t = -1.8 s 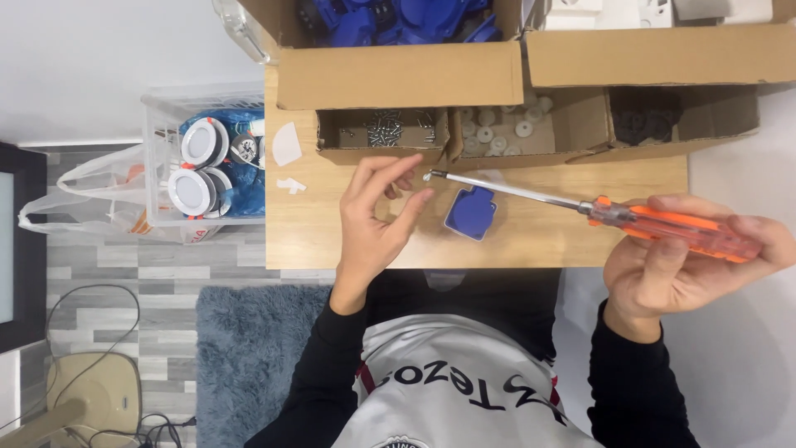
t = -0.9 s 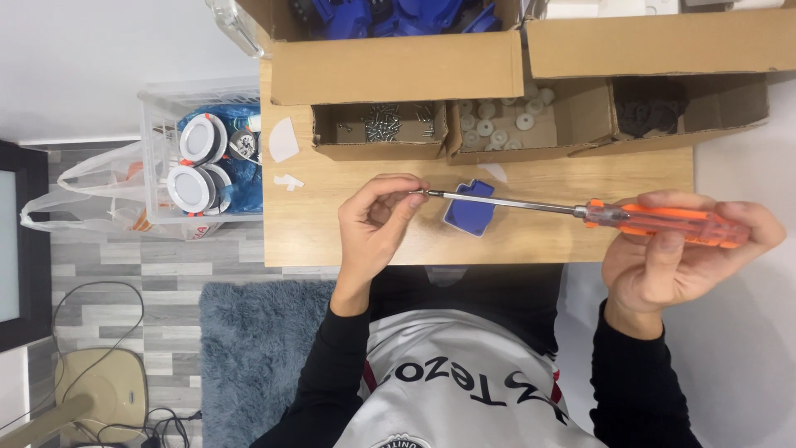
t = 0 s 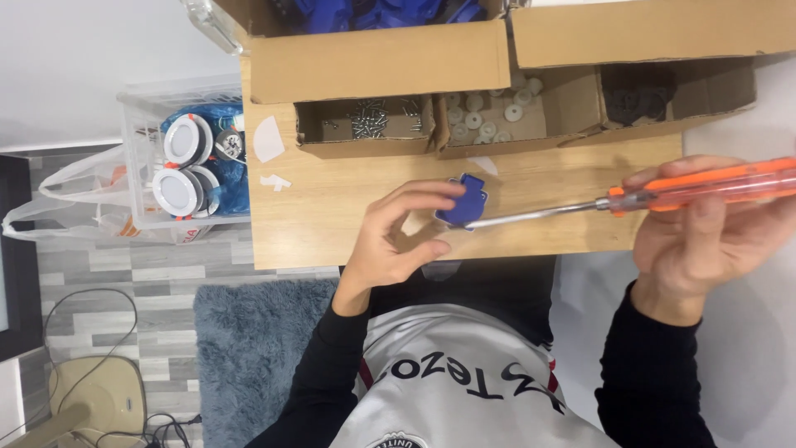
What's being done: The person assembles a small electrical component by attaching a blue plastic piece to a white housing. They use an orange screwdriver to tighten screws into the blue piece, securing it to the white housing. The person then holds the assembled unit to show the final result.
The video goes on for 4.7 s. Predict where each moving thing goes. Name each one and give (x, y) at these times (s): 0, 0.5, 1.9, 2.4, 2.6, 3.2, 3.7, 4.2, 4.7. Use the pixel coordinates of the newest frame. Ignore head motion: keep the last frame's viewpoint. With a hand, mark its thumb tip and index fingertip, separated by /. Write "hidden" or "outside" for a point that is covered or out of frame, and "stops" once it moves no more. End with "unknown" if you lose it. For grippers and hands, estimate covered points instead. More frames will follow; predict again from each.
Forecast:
orange-handled screwdriver: (626, 200) (645, 206) (601, 207) (591, 211) (592, 214) (588, 224) (595, 213) stops
blue and white socket assembly: (463, 202) (464, 209) (469, 218) stops
small metal screw: (458, 228) (496, 225) (512, 213) hidden hidden hidden hidden hidden hidden
left hand: (448, 233)/(451, 204) (452, 234)/(480, 215) (477, 242)/(481, 203) stops
right hand: (707, 191)/(780, 160) (717, 208)/(715, 177) (591, 236)/(668, 160) (584, 239)/(668, 178) (557, 231)/(656, 178) (624, 243)/(616, 199) (554, 246)/(655, 173) (597, 243)/(646, 189) (625, 232)/(674, 159)

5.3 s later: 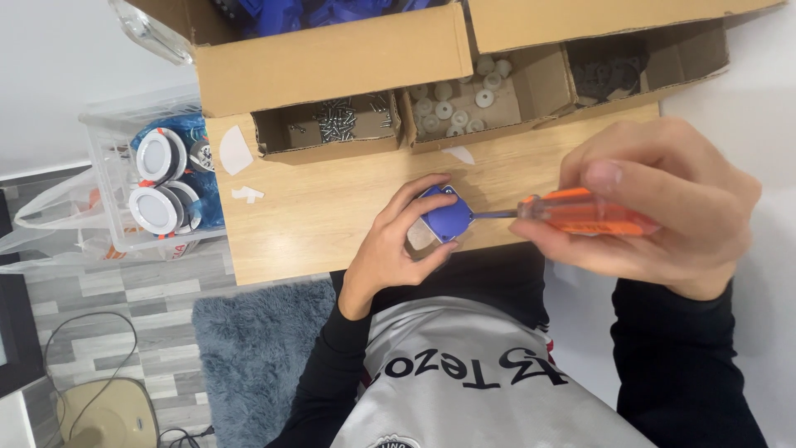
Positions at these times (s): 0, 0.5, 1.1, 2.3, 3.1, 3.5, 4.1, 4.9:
orange-handled screwdriver: (551, 212) (548, 216) (554, 217) (556, 232) (599, 228) (474, 153) (423, 122) (586, 181)
left hand: (456, 241)/(454, 201) (453, 240)/(455, 199) (453, 238)/(456, 199) (455, 238)/(456, 199) (455, 241)/(456, 203) (464, 244)/(452, 198) (460, 236)/(451, 190) (379, 197)/(364, 172)
right hand: (518, 221)/(590, 170) (567, 231)/(595, 186) (488, 229)/(595, 206) (586, 242)/(576, 193) (621, 254)/(594, 218) (499, 166)/(540, 145) (419, 133)/(444, 109) (664, 191)/(719, 177)

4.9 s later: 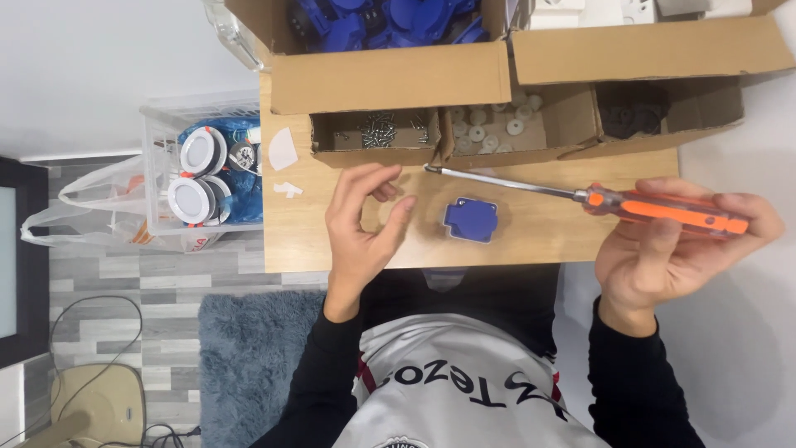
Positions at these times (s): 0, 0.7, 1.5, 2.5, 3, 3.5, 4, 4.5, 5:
orange-handled screwdriver: (599, 200) (609, 218) (607, 213) (640, 222) (596, 234) (597, 238) (594, 236) (596, 240) (588, 241)
blue and white socket assembly: (470, 219) (470, 219) (470, 219) (476, 239) stops
small metal screw: (429, 168) (429, 199) (436, 213) (509, 240) (508, 235) hidden hidden hidden hidden
left hand: (410, 197)/(400, 173) (429, 203)/(430, 194) (436, 222)/(435, 213) (486, 264)/(487, 214) (491, 269)/(489, 213) stops
right hand: (670, 212)/(721, 204) (684, 220)/(725, 210) (673, 208)/(722, 191) (704, 229)/(713, 191) (617, 254)/(645, 221) (642, 242)/(544, 218) (633, 252)/(594, 198) (622, 235)/(580, 218) (590, 279)/(637, 208)

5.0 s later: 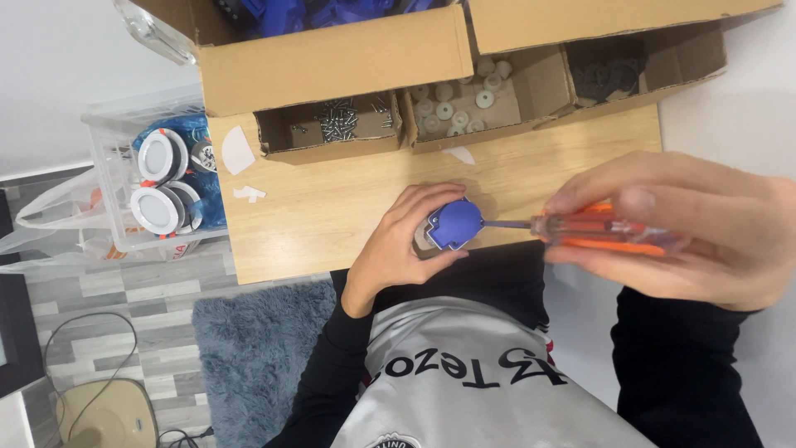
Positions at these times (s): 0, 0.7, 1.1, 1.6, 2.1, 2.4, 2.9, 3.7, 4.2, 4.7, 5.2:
orange-handled screwdriver: (566, 229) (571, 225) (566, 229) (567, 225) (560, 232) (562, 237) (558, 236) (559, 233) (594, 236) (501, 149) (416, 130)
left hand: (471, 256)/(464, 196) (471, 256)/(465, 196) (472, 256)/(464, 198) (471, 256)/(464, 197) (471, 257)/(464, 198) (472, 257)/(465, 198) (472, 257)/(464, 197) (472, 258)/(463, 199) (468, 260)/(460, 203) (471, 268)/(443, 200) (469, 263)/(437, 188)
right hand: (572, 265)/(617, 195) (611, 240)/(582, 204) (556, 241)/(601, 198) (598, 245)/(596, 207) (544, 246)/(592, 200) (505, 237)/(608, 227) (606, 227)/(547, 225) (553, 263)/(599, 204) (606, 256)/(586, 211) (537, 183)/(529, 132) (414, 141)/(443, 123)

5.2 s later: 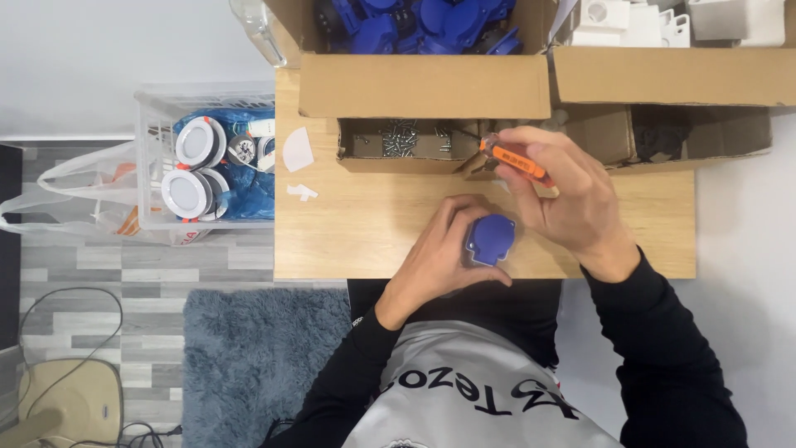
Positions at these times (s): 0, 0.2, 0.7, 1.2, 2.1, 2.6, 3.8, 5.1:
orange-handled screwdriver: (500, 152) (512, 155) (637, 208) (670, 250) (670, 238) (689, 259) (645, 247) (646, 249)
blue and white socket assembly: (490, 239) (489, 235) (494, 238) (494, 238) (494, 238) (493, 245) (504, 250) (505, 254)
small metal screw: hidden hidden (465, 165) (473, 219) (485, 240) (539, 275) (569, 257) (568, 281)
left hand: (512, 285)/(492, 210) (512, 281)/(489, 207) (486, 251)/(465, 203) (476, 226)/(477, 208) (479, 240)/(487, 231) (490, 270)/(516, 231) (525, 278)/(515, 229) (524, 280)/(518, 235)
right hand: (492, 162)/(531, 149) (508, 171)/(544, 157) (714, 232)/(787, 221) (765, 271)/outside (760, 241)/outside (763, 267)/outside (601, 239)/(701, 200) (580, 232)/(704, 188)

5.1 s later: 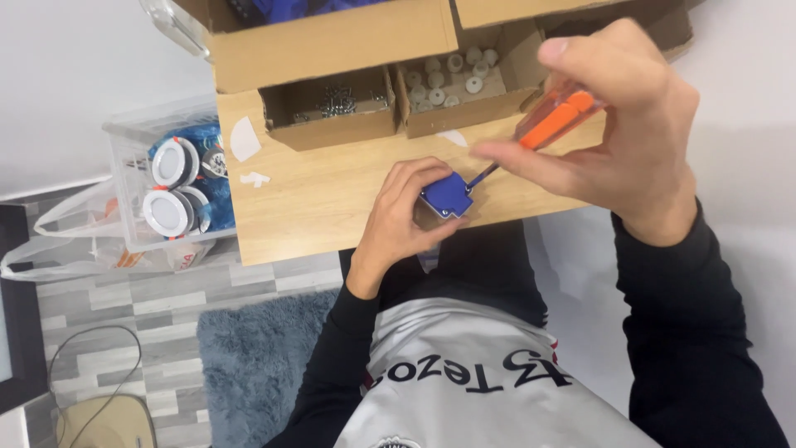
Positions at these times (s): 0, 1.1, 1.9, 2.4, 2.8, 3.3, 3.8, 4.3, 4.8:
orange-handled screwdriver: (531, 137) (528, 131) (535, 97) (512, 52) (507, 60) (518, 44) (509, 51) (514, 50) (497, 62)
blue and white socket assembly: (445, 195) (446, 201) (448, 182) (453, 166) (450, 161) stops
small metal screw: (469, 188) (472, 216) hidden hidden hidden hidden hidden hidden hidden
left hand: (467, 217)/(449, 171) (471, 224)/(446, 177) (475, 225)/(455, 152) (476, 202)/(473, 136) (478, 195)/(470, 134) (461, 178)/(470, 132) stops
right hand: (479, 140)/(555, 54) (463, 143)/(534, 68) (471, 123)/(545, 14) (503, 88)/outside (463, 111)/(483, 10) (528, 69)/outside (482, 109)/(505, 1) (535, 68)/outside (473, 98)/(496, 22)

